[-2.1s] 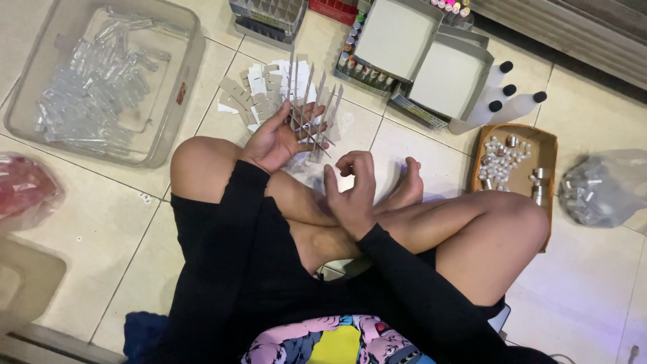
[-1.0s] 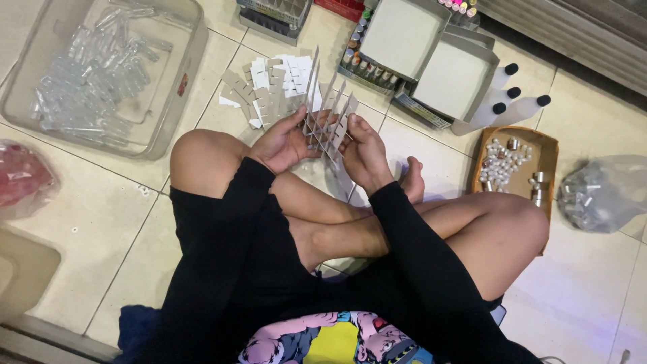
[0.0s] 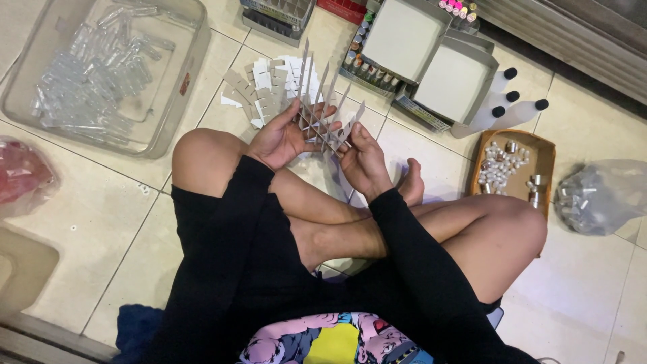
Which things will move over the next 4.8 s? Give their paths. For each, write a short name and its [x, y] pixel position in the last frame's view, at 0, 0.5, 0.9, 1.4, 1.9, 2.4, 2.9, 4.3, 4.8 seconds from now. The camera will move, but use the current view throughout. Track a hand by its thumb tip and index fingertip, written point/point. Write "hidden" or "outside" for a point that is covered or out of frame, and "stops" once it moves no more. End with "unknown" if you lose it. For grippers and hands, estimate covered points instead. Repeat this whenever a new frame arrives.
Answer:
left hand: [299, 96]/[328, 102] [299, 99]/[328, 103] [296, 96]/[326, 101] [296, 95]/[328, 98] [297, 95]/[327, 98] [297, 96]/[328, 100] [296, 95]/[326, 99] [316, 114]/[332, 105] [343, 144]/[342, 126]
right hand: [357, 125]/[350, 130] [350, 124]/[343, 130] [341, 162]/[347, 156] [335, 152]/[340, 145] [337, 151]/[338, 139] [339, 149]/[338, 138] [345, 145]/[339, 135] [324, 152]/[328, 141] [347, 141]/[345, 134]

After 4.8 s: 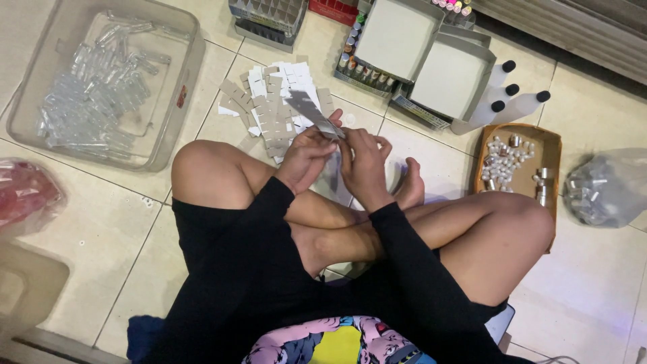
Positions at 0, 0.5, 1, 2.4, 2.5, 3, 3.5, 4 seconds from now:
slotted cardboard divider grid: [316, 118] [323, 173] [321, 172] [318, 148] [311, 140] [302, 126] [308, 130] [316, 135]
left hand: [336, 146]/[334, 128] [342, 162]/[352, 143] [331, 168]/[358, 156] [316, 126]/[336, 136] [303, 119]/[322, 126] [317, 121]/[320, 122] [318, 124]/[329, 118] [327, 135]/[334, 132]
right hand: [341, 142]/[339, 135] [334, 146]/[325, 142] [340, 138]/[343, 108] [337, 135]/[364, 106] [319, 161]/[342, 129] [322, 171]/[318, 155] [320, 167]/[324, 146] [327, 171]/[333, 154]

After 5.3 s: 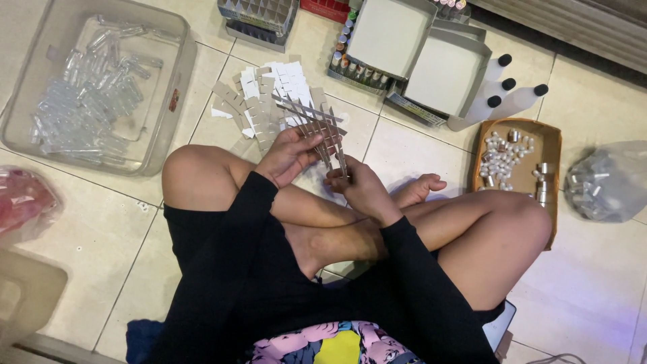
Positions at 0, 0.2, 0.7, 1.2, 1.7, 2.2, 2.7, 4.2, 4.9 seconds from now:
slotted cardboard divider grid: [318, 131] [318, 132] [319, 133] [318, 134] [309, 130] [275, 120] [293, 130] [299, 130] [306, 135]
slotted cardboard strip: [318, 102] [318, 102] [318, 102] [318, 102] [318, 102] [318, 102] [333, 114] [347, 120] [317, 109]
left hand: [323, 136]/[327, 130] [324, 136]/[327, 130] [327, 144]/[332, 130] [325, 146]/[331, 128] [318, 138]/[323, 123] [287, 126]/[289, 111] [301, 138]/[306, 123] [303, 141]/[310, 124] [312, 147]/[317, 133]
right hand: [329, 184]/[329, 160] [329, 185]/[327, 165] [325, 184]/[328, 174] [336, 197]/[348, 155] [366, 155]/[361, 137] [325, 135]/[336, 124] [342, 135]/[346, 132] [360, 135]/[361, 135] [342, 135]/[341, 114]

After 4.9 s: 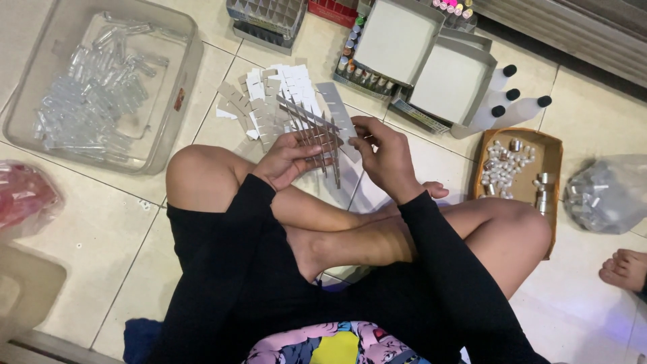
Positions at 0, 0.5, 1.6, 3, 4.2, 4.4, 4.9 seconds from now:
slotted cardboard strip: [338, 113] [315, 124] [313, 121] stops
right hand: [353, 139]/[352, 117] [344, 147]/[339, 137] [345, 147]/[338, 139] [344, 147]/[338, 139] stops

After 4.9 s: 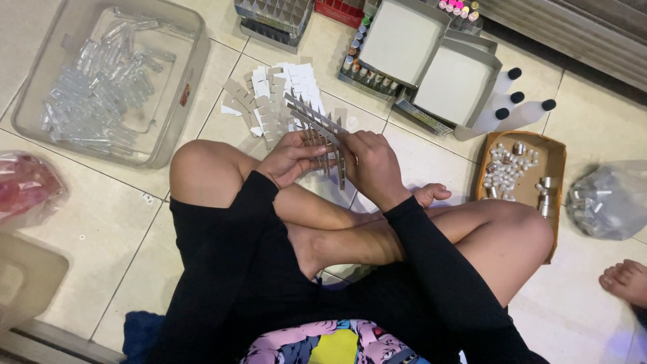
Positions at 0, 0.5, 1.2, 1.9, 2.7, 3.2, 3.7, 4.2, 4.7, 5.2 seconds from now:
slotted cardboard divider grid: [320, 140] [320, 138] [325, 140] [327, 139] [330, 136] [318, 134] [317, 144] [313, 157] [299, 142] [291, 143]
white and brown slotted cardboard strip: hidden hidden hidden [368, 88] [357, 127] [342, 127] [362, 148] [357, 149] [357, 149] [360, 158]
left hand: [328, 150]/[328, 141] [327, 150]/[327, 140] [330, 150]/[333, 139] [329, 151]/[337, 136] [328, 151]/[329, 139] [332, 143]/[331, 138] [322, 131]/[334, 130] [303, 127]/[334, 141] [282, 122]/[310, 137] [301, 119]/[307, 137]
right hand: [345, 146]/[339, 141] [343, 145]/[338, 142] [342, 132]/[343, 131] [385, 114]/[386, 109] [366, 142]/[366, 140] [347, 148]/[347, 145] [374, 160]/[378, 157] [335, 147]/[325, 137] [307, 178]/[321, 157] [351, 176]/[376, 164]

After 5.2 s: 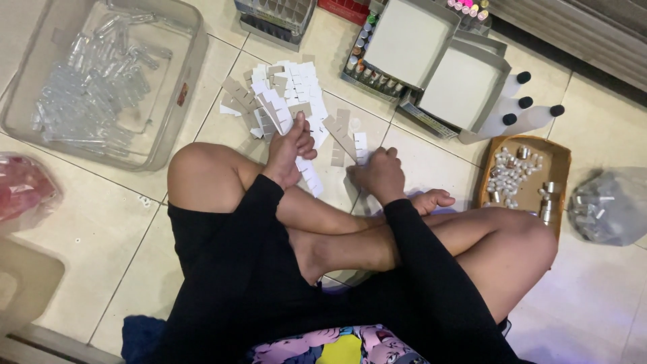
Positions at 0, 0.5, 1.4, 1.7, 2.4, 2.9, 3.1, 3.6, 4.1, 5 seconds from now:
slotted cardboard divider grid: [290, 139] [305, 141] [280, 131] [294, 120] [313, 120] [314, 120] [318, 120] [321, 121] [326, 126] [313, 122]
white and brown slotted cardboard strip: [362, 155] [367, 150] [338, 151] [326, 152] [334, 155] [335, 159] [338, 160] [342, 160] [347, 160] [348, 153]
left hand: [300, 113]/[306, 132] [331, 133]/[332, 134] [304, 125]/[305, 124] [320, 130]/[318, 123] [340, 126]/[340, 130] [343, 139]/[340, 129] [344, 139]/[342, 131] [344, 139]/[346, 129] [346, 142]/[348, 129] [341, 137]/[344, 127]
right hand: [350, 172]/[377, 160] [372, 164]/[376, 161] [319, 159]/[326, 135] [338, 131]/[342, 127] [351, 135]/[355, 124] [355, 134]/[349, 128] [355, 136]/[350, 132] [354, 138]/[357, 135] [358, 134]/[355, 131] [359, 130]/[356, 130]

